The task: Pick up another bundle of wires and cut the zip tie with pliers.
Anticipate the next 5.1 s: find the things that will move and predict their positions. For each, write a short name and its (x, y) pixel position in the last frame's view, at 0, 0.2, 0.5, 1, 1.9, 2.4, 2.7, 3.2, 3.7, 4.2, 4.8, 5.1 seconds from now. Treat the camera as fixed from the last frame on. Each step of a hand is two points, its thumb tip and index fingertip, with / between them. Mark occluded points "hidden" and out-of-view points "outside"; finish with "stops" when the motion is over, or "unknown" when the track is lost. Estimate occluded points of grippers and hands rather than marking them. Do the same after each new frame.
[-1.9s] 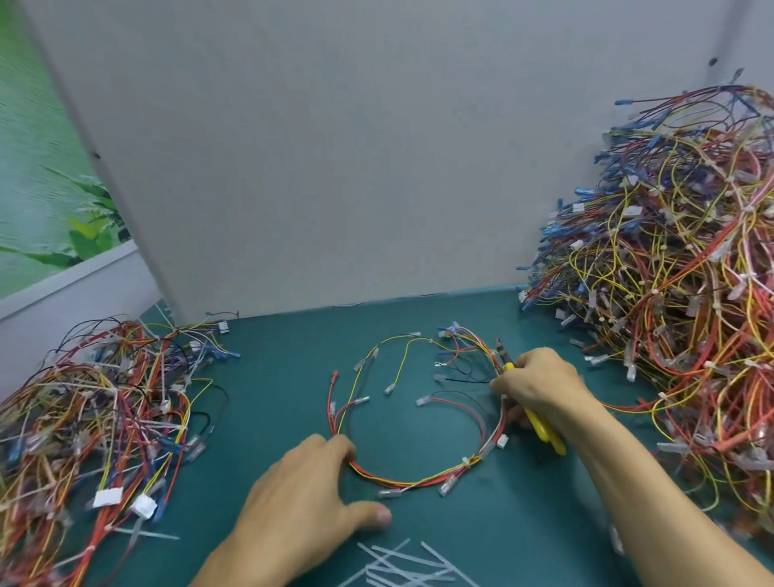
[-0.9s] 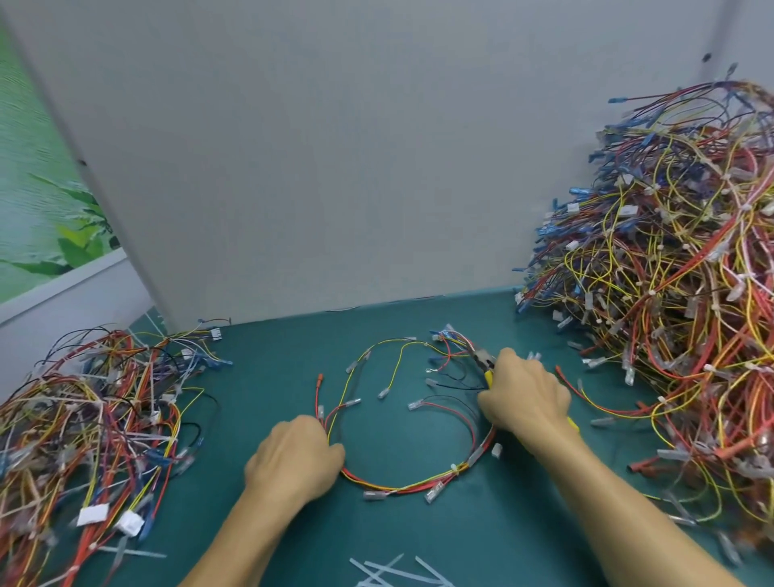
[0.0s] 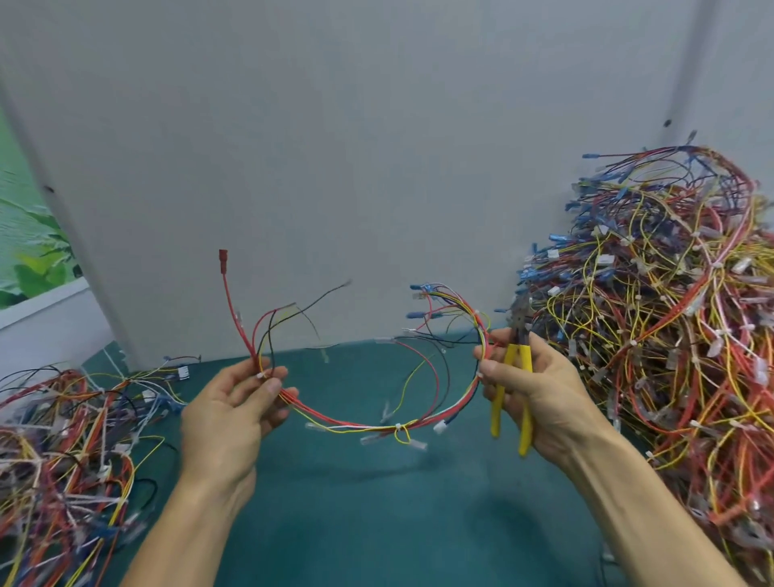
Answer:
yellow-handled cutting pliers: (516, 361) (515, 361) (515, 358) (509, 354) (498, 355) (479, 361) (496, 354) (512, 345) (511, 347) (526, 346) (636, 290) (745, 180)
red and yellow wire bundle: (381, 426) (383, 427) (379, 425) (378, 422) (380, 451) (384, 450) (382, 437) (396, 426) (398, 421) (402, 417) (454, 382) (542, 353)
left hand: (274, 380)/(270, 361) (274, 376)/(268, 359) (270, 372)/(264, 355) (267, 373)/(262, 354) (289, 378)/(291, 359) (297, 374)/(281, 367) (288, 374)/(285, 353) (291, 386)/(285, 374) (293, 390)/(288, 377) (291, 385)/(287, 371) (324, 382)/(319, 372) (375, 411)/(372, 407)
right hand: (478, 367)/(486, 337) (476, 367)/(485, 337) (474, 364)/(484, 331) (468, 367)/(474, 325) (457, 368)/(464, 324) (446, 373)/(449, 331) (458, 358)/(463, 322) (474, 342)/(498, 316) (471, 357)/(482, 311) (484, 342)/(489, 312) (577, 288)/(586, 258) (659, 192)/(670, 139)

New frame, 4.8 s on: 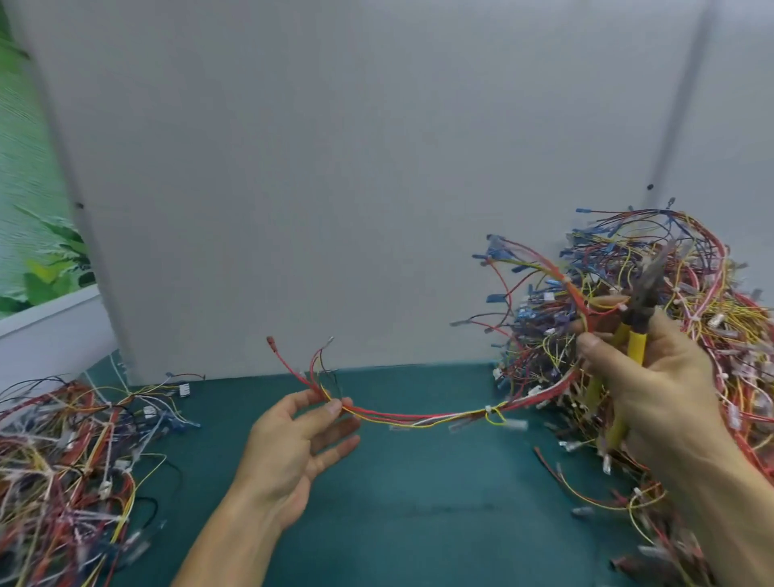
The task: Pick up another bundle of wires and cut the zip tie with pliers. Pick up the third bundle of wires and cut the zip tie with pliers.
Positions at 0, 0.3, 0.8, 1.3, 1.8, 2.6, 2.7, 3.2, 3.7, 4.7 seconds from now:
yellow-handled cutting pliers: (630, 339) (720, 258) outside (747, 174) (719, 196) (431, 530) stops
red and yellow wire bundle: (466, 413) (550, 390) outside (722, 223) hidden hidden hidden hidden hidden hidden
red and yellow wire bundle with zip tie tails: hidden hidden hidden hidden hidden hidden hidden (103, 449) (125, 403) (134, 349)
left hand: (339, 407)/(334, 397) (389, 437)/(384, 433) (371, 472)/(365, 473) (370, 476)/(367, 467) (365, 463)/(363, 469) (263, 428)/(251, 426) (220, 415)/(213, 408) (109, 414)/(119, 413) (137, 350)/(152, 348) (137, 259)/(154, 263)
right hand: (578, 333)/(588, 308) (651, 260)/(660, 219) (753, 62)/(770, 38) (739, 190)/(733, 191) (715, 273)/(727, 269) (404, 533)/(406, 451) (405, 532)/(405, 469) (399, 530)/(399, 482) (404, 534)/(407, 494) (409, 531)/(410, 496)

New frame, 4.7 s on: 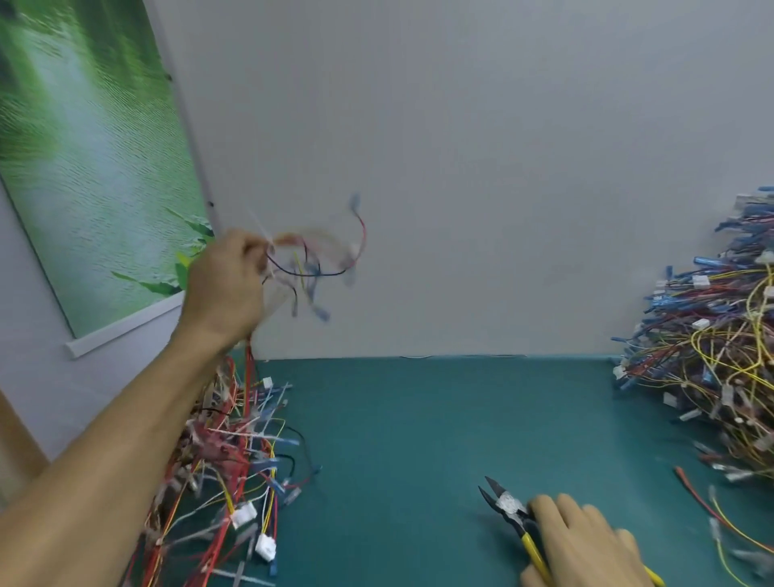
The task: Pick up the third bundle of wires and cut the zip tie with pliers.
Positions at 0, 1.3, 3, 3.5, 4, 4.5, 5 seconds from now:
yellow-handled cutting pliers: (533, 540) (608, 442) hidden hidden hidden (669, 502) (609, 485)
red and yellow wire bundle with zip tie tails: (252, 327) (460, 450) hidden hidden hidden (510, 569) (495, 567)
left hand: (252, 246)/(266, 249) (574, 517)/(568, 456) unknown
right hand: (511, 536)/(512, 498) (582, 388)/(590, 394) unknown

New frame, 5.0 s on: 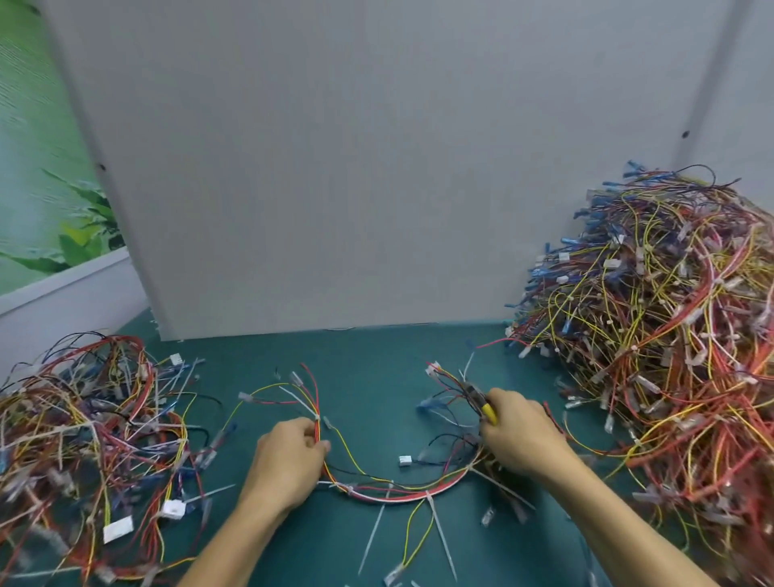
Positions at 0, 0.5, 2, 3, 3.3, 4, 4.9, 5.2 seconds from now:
yellow-handled cutting pliers: (493, 418) (565, 365) (497, 423) (517, 417) (541, 380) (428, 428) (444, 379) (414, 418)
red and yellow wire bundle with zip tie tails: (405, 495) (410, 486) (403, 500) (427, 498) (395, 464) (396, 483) (415, 464) (419, 468)
left hand: (324, 439)/(318, 450) (324, 440)/(319, 451) (327, 427)/(326, 435) (443, 504)/(441, 474) (386, 427)/(405, 428) (388, 447)/(391, 418) (393, 475)/(396, 472) (409, 478)/(425, 453)
right hand: (485, 411)/(489, 418) (550, 346)/(560, 355) (487, 438)/(492, 432) (490, 433)/(505, 429) (509, 379)/(525, 379) (412, 443)/(414, 431) (428, 389)/(439, 369) (418, 420)/(411, 411)

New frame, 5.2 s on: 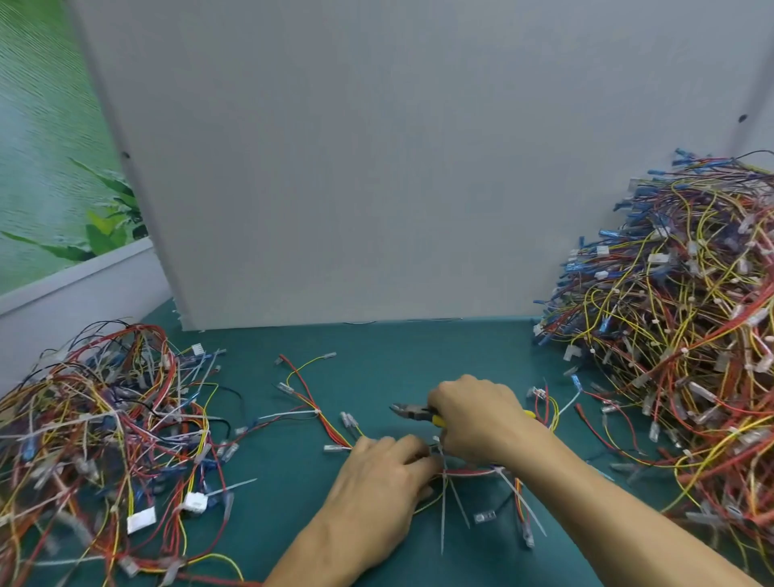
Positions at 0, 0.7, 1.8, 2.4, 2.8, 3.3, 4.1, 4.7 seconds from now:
yellow-handled cutting pliers: (440, 419) (464, 360) (542, 434) (528, 431) (548, 425) (578, 435) (574, 442) (573, 443)
red and yellow wire bundle with zip tie tails: (445, 471) (444, 500) (423, 499) (416, 495) (423, 497) (428, 495) stops
left hand: (435, 481)/(451, 456) (439, 493)/(423, 486) (340, 444)/(358, 431) (332, 450)/(349, 410) (319, 429)/(346, 416) (305, 433)/(332, 416) (309, 398)/(316, 389) (510, 463)/(509, 457)
right hand: (444, 421)/(436, 411) (456, 370)/(454, 367) (511, 442)/(522, 443) (506, 447)/(513, 442) (508, 421)/(518, 428) (544, 432)/(550, 443) (568, 475)/(552, 454) (550, 454)/(560, 447)

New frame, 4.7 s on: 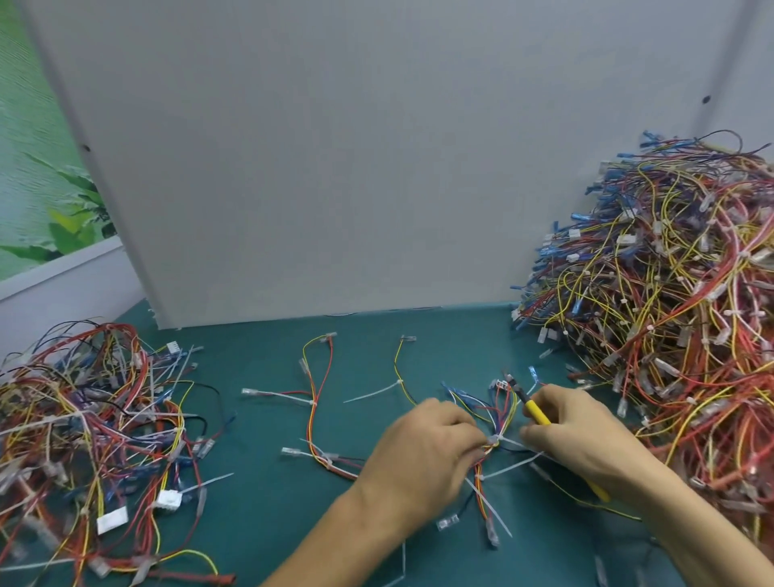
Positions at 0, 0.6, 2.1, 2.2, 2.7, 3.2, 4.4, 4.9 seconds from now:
yellow-handled cutting pliers: (544, 421) (535, 426) (539, 414) (543, 416) (555, 442) (554, 446) (554, 428) (553, 431)
left hand: (481, 443)/(481, 438) (483, 441)/(496, 434) (482, 425)/(481, 419) (481, 424)/(481, 420) (473, 408)/(481, 422) (472, 406)/(482, 421) (450, 395)/(467, 402) (508, 472)/(487, 453)
right hand: (522, 433)/(531, 425) (521, 445)/(520, 435) (533, 436)/(534, 430) (539, 436)/(540, 428) (549, 450)/(576, 453) (547, 456)/(574, 453) (561, 442)/(572, 434) (562, 448)/(570, 443)

